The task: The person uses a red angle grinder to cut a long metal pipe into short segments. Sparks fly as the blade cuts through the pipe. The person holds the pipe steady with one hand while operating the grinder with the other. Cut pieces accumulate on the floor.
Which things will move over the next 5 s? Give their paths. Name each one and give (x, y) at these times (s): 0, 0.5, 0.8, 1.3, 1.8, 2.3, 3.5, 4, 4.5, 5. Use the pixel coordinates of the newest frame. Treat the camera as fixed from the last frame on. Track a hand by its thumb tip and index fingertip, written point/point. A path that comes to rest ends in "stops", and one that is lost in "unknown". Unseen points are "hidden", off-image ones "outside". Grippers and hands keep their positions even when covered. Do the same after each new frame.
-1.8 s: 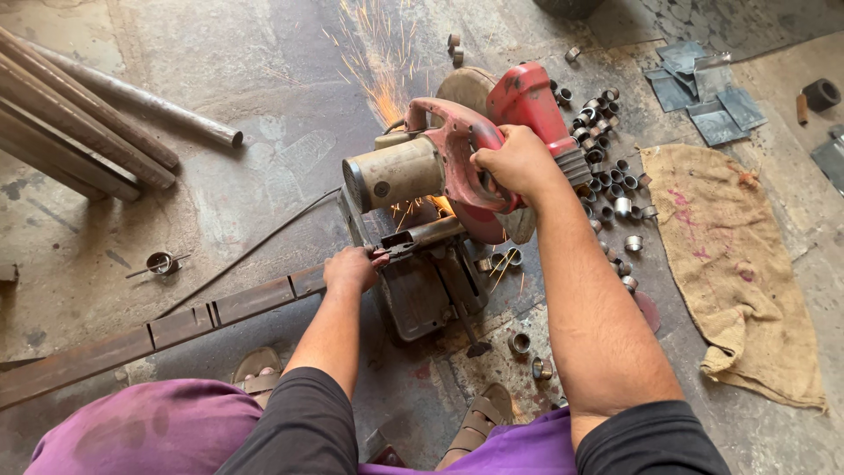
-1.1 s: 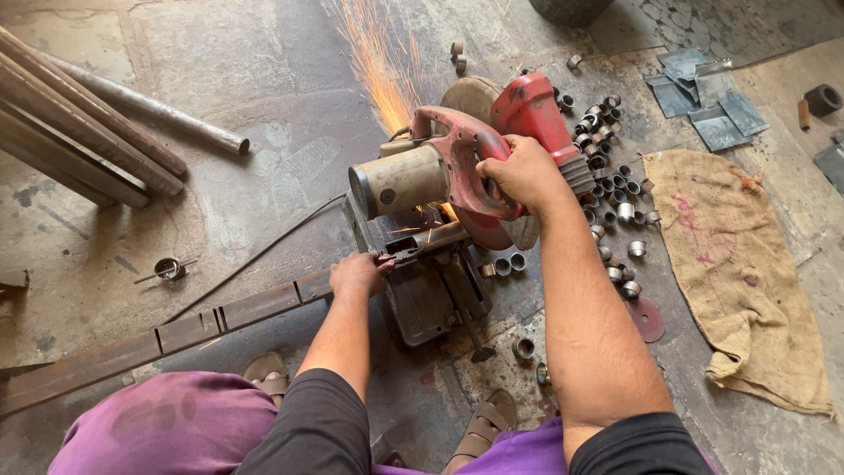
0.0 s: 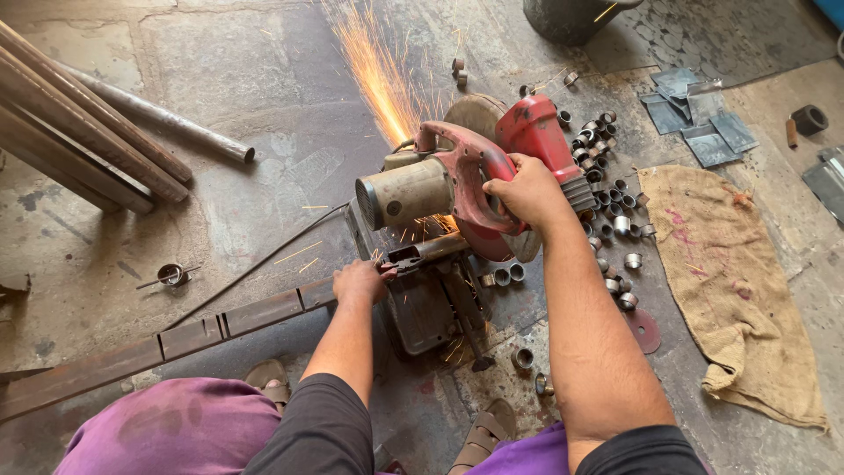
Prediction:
red chop saw: (472, 183) (473, 186) (474, 187) (474, 188) (475, 192) (475, 196) (475, 205) stops
right hand: (487, 187)/(489, 177) (489, 192)/(491, 178) (488, 195)/(491, 180) (489, 200)/(493, 183) (491, 205)/(494, 187) (490, 211)/(496, 193) (492, 226)/(497, 208) (493, 231)/(498, 212) (493, 235)/(498, 214) (494, 238)/(500, 214)

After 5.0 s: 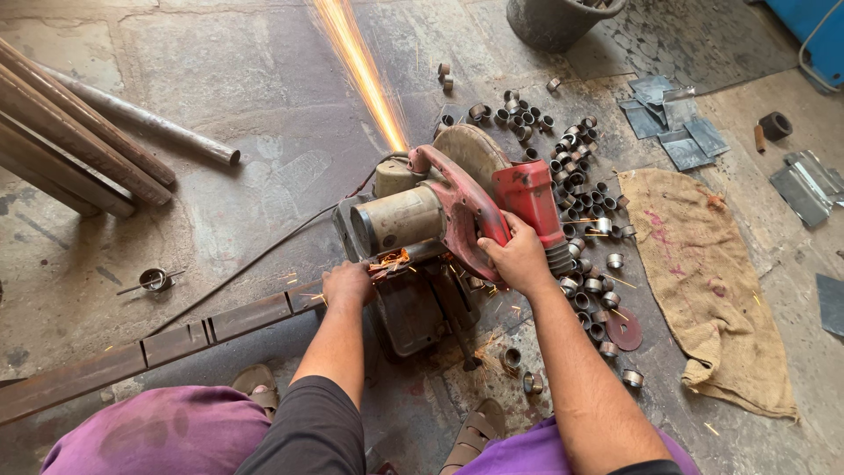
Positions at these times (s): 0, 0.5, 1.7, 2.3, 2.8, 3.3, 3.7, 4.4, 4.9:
red chop saw: (463, 214) (463, 214) (466, 222) (453, 172) (449, 182) (446, 178) (439, 168) (432, 165) (435, 172)
short steel pipe: (425, 251) (425, 251) (427, 256) (426, 251) (410, 237) (404, 242) (423, 236) (411, 226) (421, 220)
red-handled pliers: (384, 270) (385, 270) (388, 267) (383, 272) (371, 267) (365, 258) (381, 258) (377, 247) (395, 243)
left hand: (369, 281)/(370, 269) (386, 275)/(370, 269) (389, 274)/(368, 272) (381, 283)/(370, 276) (360, 281)/(360, 269) (365, 266)/(352, 262) (377, 266)/(368, 256) (375, 256)/(363, 252) (394, 246)/(381, 245)
right hand: (480, 242)/(486, 218) (481, 242)/(486, 218) (483, 258)/(491, 231) (461, 160)/(461, 155) (455, 166)/(459, 158) (445, 148)/(452, 147) (439, 120)/(450, 118) (430, 113)/(441, 106) (437, 123)/(455, 121)

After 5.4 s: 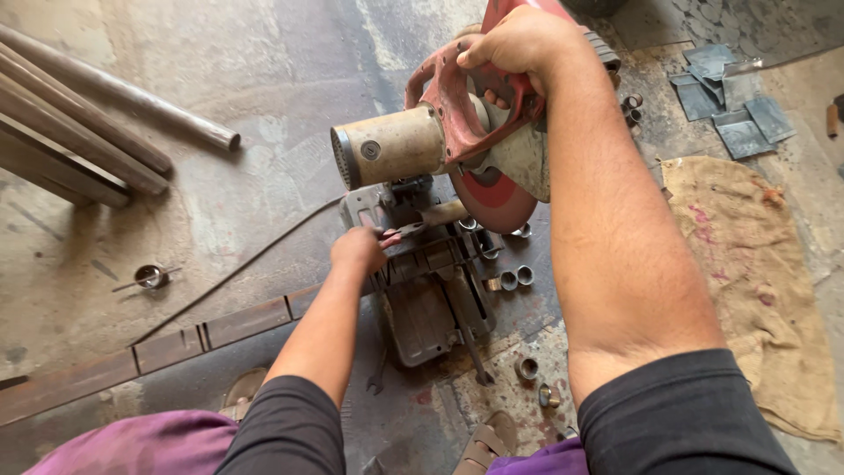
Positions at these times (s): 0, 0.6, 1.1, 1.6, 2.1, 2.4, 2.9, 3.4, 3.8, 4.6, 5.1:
red chop saw: (459, 124) (461, 123) (461, 126) (459, 128) (457, 131) (459, 144) (465, 164) (467, 168) stops
short steel pipe: (443, 214) (446, 238) stops
red-handled pliers: (400, 234) (399, 256) (395, 256) (403, 259) (408, 257) (410, 257) (411, 255) (414, 257) stops
left hand: (380, 250)/(380, 236) (371, 276)/(377, 264) (382, 271)/(373, 249) (387, 276)/(383, 267) (398, 268)/(388, 267) (391, 267)/(387, 267) (388, 266)/(387, 266) (396, 264)/(388, 265) (393, 266)/(389, 266) (406, 267)/(391, 269) (411, 266)/(392, 268)
right hand: (465, 60)/(483, 58) (467, 64)/(476, 66) (471, 76)/(478, 76) (470, 80)/(480, 79) (469, 90)/(471, 85) (474, 125)/(480, 116) (483, 162)/(491, 156) (484, 167)/(491, 162) (487, 168)/(493, 163) stops

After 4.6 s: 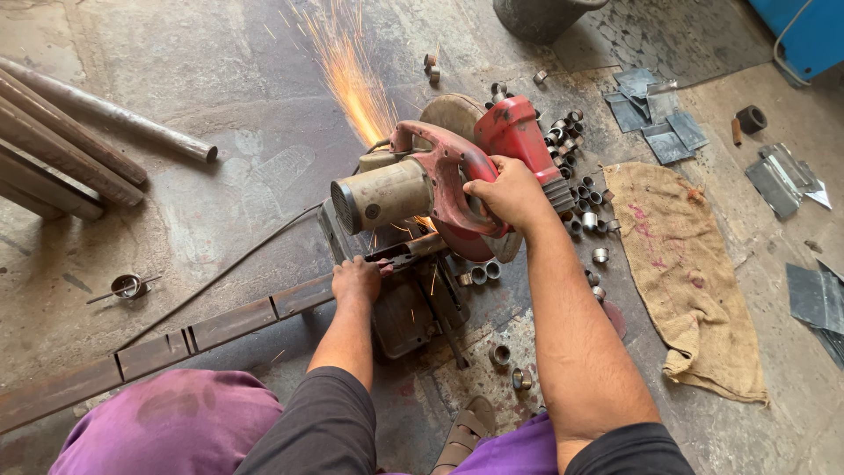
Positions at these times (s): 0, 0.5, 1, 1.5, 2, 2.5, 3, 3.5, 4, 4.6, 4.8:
red chop saw: (450, 186) (450, 186) (450, 186) (452, 188) (455, 191) (453, 194) (452, 197) (453, 198) (454, 201) stops
right hand: (468, 189)/(473, 181) (469, 190)/(473, 180) (470, 191)/(472, 178) (472, 196)/(475, 184) (474, 202)/(477, 185) (474, 208)/(478, 194) (473, 214)/(478, 198) (474, 219)/(477, 201) (474, 224)/(478, 206) stops

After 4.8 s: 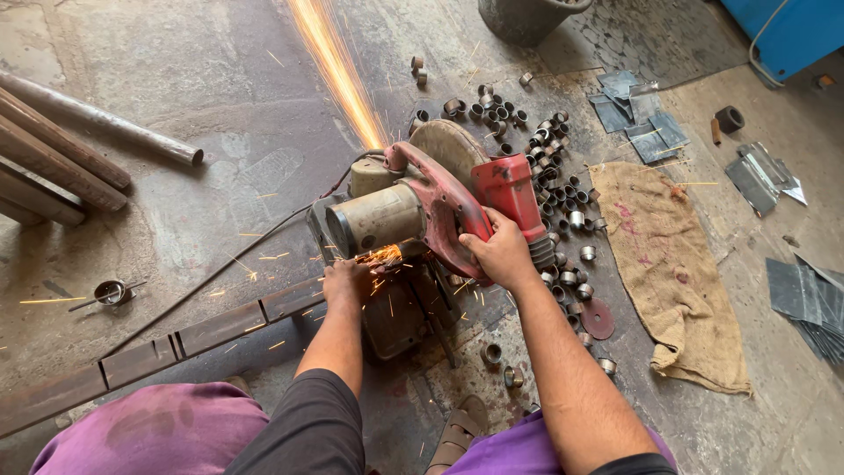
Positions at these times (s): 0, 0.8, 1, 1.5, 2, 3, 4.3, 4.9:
red chop saw: (442, 211) (441, 213) (441, 213) (441, 214) (442, 214) (429, 167) (422, 177) (426, 184)
left hand: (362, 278)/(359, 278) (367, 275)/(360, 274) (364, 278)/(360, 277) (371, 275)/(359, 277) (378, 271)/(360, 275) (381, 267)/(359, 261) stops
right hand: (462, 236)/(466, 218) (462, 243)/(465, 219) (462, 243)/(465, 221) (462, 244)/(465, 221) (463, 245)/(465, 222) (449, 155)/(450, 147) (440, 167)/(442, 166) (445, 180)/(448, 177)

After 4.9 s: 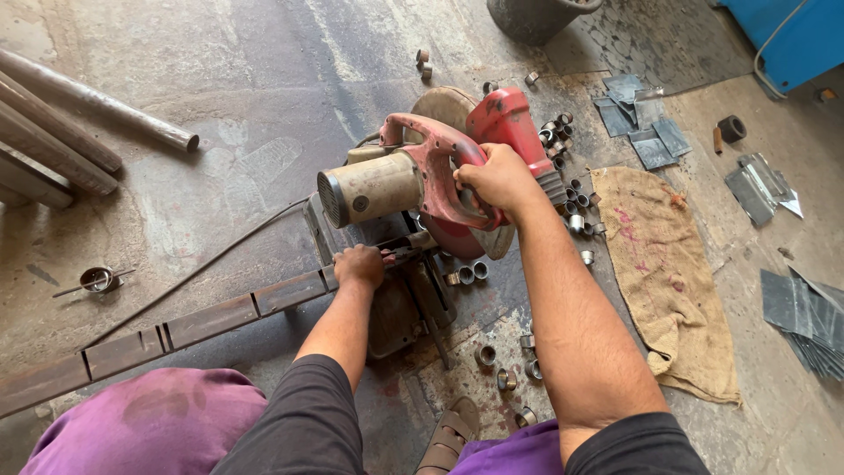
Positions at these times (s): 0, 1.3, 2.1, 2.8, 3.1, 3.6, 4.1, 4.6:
right hand: (459, 175)/(461, 173) (462, 181)/(466, 175) (462, 185)/(466, 178) (463, 189)/(467, 178) (463, 191)/(466, 180) (463, 196)/(467, 185) (462, 200)/(468, 190) (464, 207)/(469, 195)

